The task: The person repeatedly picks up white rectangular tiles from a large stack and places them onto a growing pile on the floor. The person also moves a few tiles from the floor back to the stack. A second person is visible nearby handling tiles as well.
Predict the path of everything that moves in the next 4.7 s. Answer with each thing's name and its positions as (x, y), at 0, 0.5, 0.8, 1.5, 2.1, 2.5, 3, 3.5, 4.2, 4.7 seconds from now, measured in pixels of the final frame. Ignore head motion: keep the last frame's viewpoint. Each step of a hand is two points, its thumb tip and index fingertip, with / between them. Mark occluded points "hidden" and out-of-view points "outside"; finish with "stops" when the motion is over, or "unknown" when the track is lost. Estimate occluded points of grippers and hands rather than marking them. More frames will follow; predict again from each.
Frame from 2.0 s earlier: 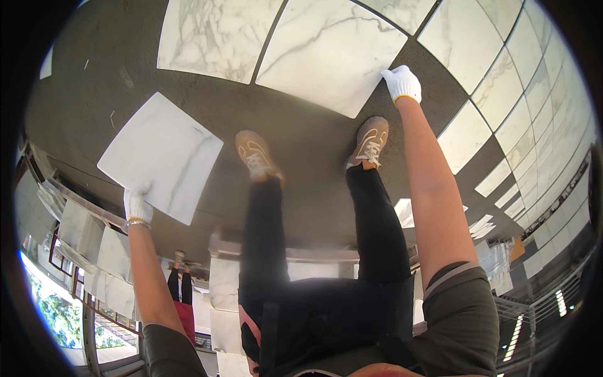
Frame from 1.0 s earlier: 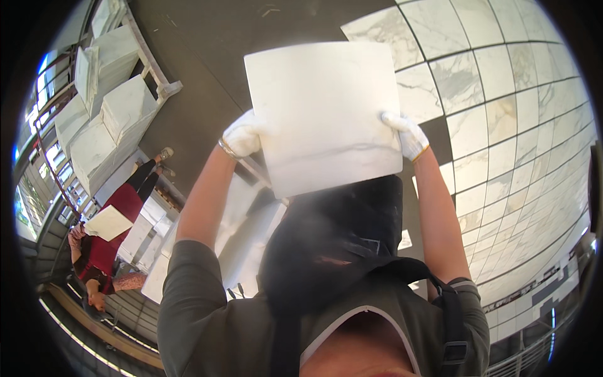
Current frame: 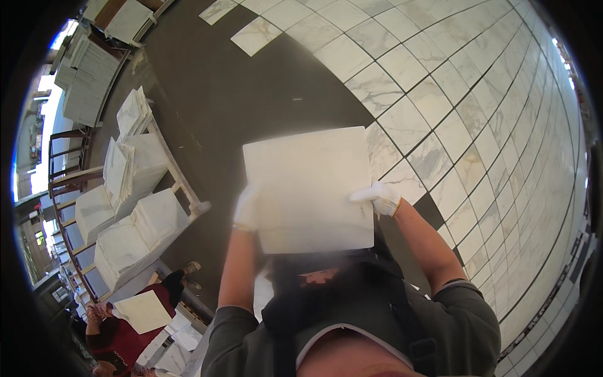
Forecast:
white marble tile with a grey vein: (309, 191) (291, 116) (298, 74) (266, 28) (259, 25) (262, 33) (277, 51) (282, 58) stops
left hand: (259, 184)/(265, 180) (247, 102)/(252, 104) (254, 64)/(255, 67) (250, 44)/(258, 45) (232, 26)/(242, 26) (244, 36)/(246, 39) (261, 52)/(261, 53) (266, 56)/(266, 56) (264, 58)/(261, 58) (246, 66)/(244, 70)
right hand: (353, 197)/(346, 194) (330, 121)/(323, 116) (334, 80)/(327, 78) (282, 61)/(282, 61) (293, 46)/(291, 55) (287, 52)/(283, 60) (296, 66)/(292, 71) (299, 72)/(298, 78) (296, 74)/(295, 82) (293, 74)/(297, 81)

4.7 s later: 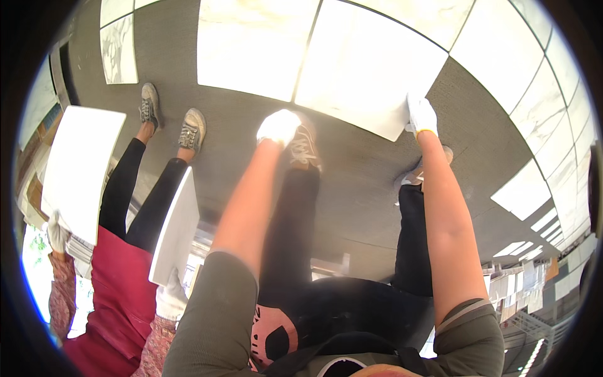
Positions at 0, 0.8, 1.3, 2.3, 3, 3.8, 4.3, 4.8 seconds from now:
left hand: (295, 122)/(293, 124) (283, 214)/(283, 206) (251, 325)/(251, 312) (218, 309)/(221, 301) (334, 364)/(330, 358) (451, 332)/(457, 324) (459, 326)/(464, 318) (468, 332)/(469, 324)
right hand: (408, 95)/(413, 98) (431, 193)/(431, 204) (484, 262)/(479, 269) (408, 340)/(407, 338) (407, 326)/(403, 325) (448, 326)/(443, 324) (465, 319)/(462, 317) (469, 318)/(466, 317)

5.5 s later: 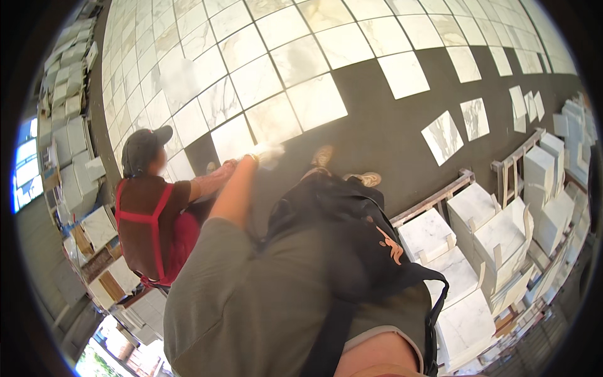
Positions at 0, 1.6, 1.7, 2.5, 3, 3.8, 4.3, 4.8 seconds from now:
left hand: (281, 152)/(282, 152) (449, 61)/(444, 61) (455, 63)/(450, 64) (464, 52)/(454, 51) (523, 52)/(519, 52) (517, 46)/(512, 45) (544, 46)/(540, 44) (551, 51)/(546, 49)
right hand: (415, 232)/(411, 235) (450, 220)/(445, 221) (449, 220)/(444, 222) (502, 178)/(502, 182) (512, 159)/(516, 166) (555, 128)/(556, 130) (545, 126)/(548, 128) (567, 113)/(566, 113)

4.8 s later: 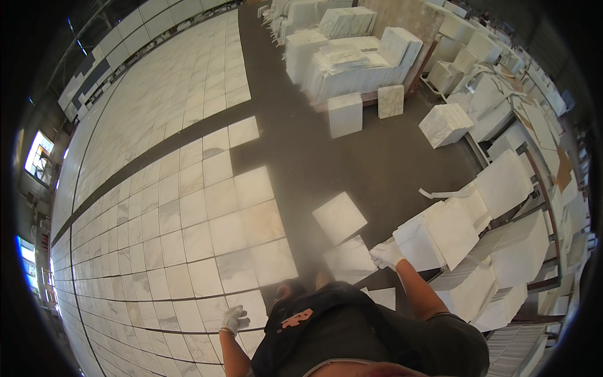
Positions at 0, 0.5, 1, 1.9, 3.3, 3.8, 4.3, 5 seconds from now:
left hand: (241, 308)/(241, 308) (212, 256)/(214, 260) (251, 112)/(252, 114) (216, 105)/(215, 110) (320, 38)/(322, 39) (322, 49)/(320, 52) stops
right hand: (371, 253)/(373, 257) (355, 231)/(358, 233) (342, 193)/(347, 191) (312, 106)/(313, 107) (312, 43)/(317, 42) (311, 42)/(316, 42) (335, 45)/(337, 49) (333, 58)/(333, 66)

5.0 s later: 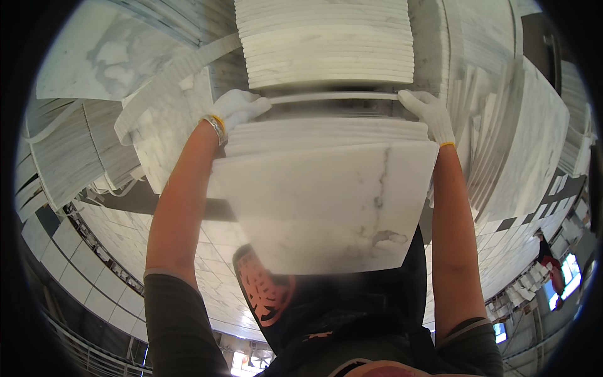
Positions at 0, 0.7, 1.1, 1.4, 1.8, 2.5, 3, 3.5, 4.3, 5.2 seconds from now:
white marble tile: (332, 96) (326, 107) (327, 105) hidden hidden hidden hidden hidden hidden hidden
white marble tile: hidden (329, 80) (331, 81) (329, 88) (330, 106) (334, 105) hidden hidden hidden hidden
white marble tile: hidden hidden hidden hidden hidden (336, 76) (337, 93) hidden hidden hidden
white marble tile: hidden hidden hidden hidden hidden hidden (335, 75) (336, 94) (328, 110) hidden
white marble tile: hidden hidden hidden hidden hidden hidden hidden (335, 75) (330, 98) (328, 104)
white marble tile: hidden hidden hidden hidden hidden hidden hidden hidden (329, 73) (331, 87)
left hand: (269, 105)/(257, 110) (268, 122)/(259, 116) (248, 93)/(242, 94) (226, 90)/(204, 66) (232, 94)/(208, 67) (230, 93)/(210, 66) (228, 94)/(210, 65) (230, 93)/(213, 64) (266, 97)/(258, 103) (262, 86)/(254, 86)
right hand: (400, 91)/(405, 95) (400, 71)/(402, 82) (398, 74)/(403, 84) (402, 81)/(406, 88) (405, 102)/(404, 107) (408, 70)/(410, 81) (408, 68)/(407, 78) (406, 71)/(409, 77) (403, 102)/(403, 99) (401, 81)/(406, 87)

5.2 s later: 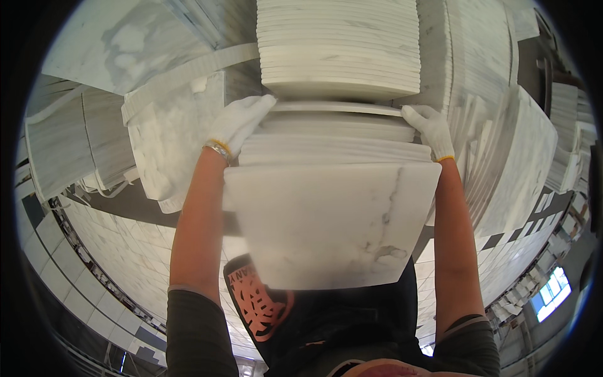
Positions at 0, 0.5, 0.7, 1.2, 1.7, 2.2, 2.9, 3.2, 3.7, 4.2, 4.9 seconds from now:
white marble tile: (337, 107) (337, 115) (337, 114) (338, 120) hidden hidden hidden hidden hidden hidden hidden
white marble tile: hidden (337, 89) (338, 89) (338, 107) (339, 110) hidden hidden hidden hidden hidden hidden
white marble tile: hidden hidden hidden hidden (338, 85) (339, 84) (334, 98) (337, 103) (339, 105) (339, 103) (327, 109)
white marble tile: hidden hidden hidden hidden hidden hidden hidden (338, 80) (338, 80) (338, 80) (328, 91)
left hand: (274, 99)/(262, 99) (272, 109)/(262, 118) (273, 113)/(264, 116) (270, 110)/(258, 101) (276, 100)/(272, 107) (274, 104)/(265, 114) (274, 102)/(270, 110) (270, 108)/(256, 113) (272, 110)/(266, 112) stops
right hand: (405, 105)/(407, 111) (406, 84)/(408, 94) (407, 83)/(407, 97) (404, 110)/(406, 116) (404, 78)/(407, 92) (407, 79)/(405, 97) (406, 103)/(409, 100) (403, 111)/(408, 105) (407, 76)/(410, 88) (408, 77)/(406, 89) (381, 103)/(386, 89)

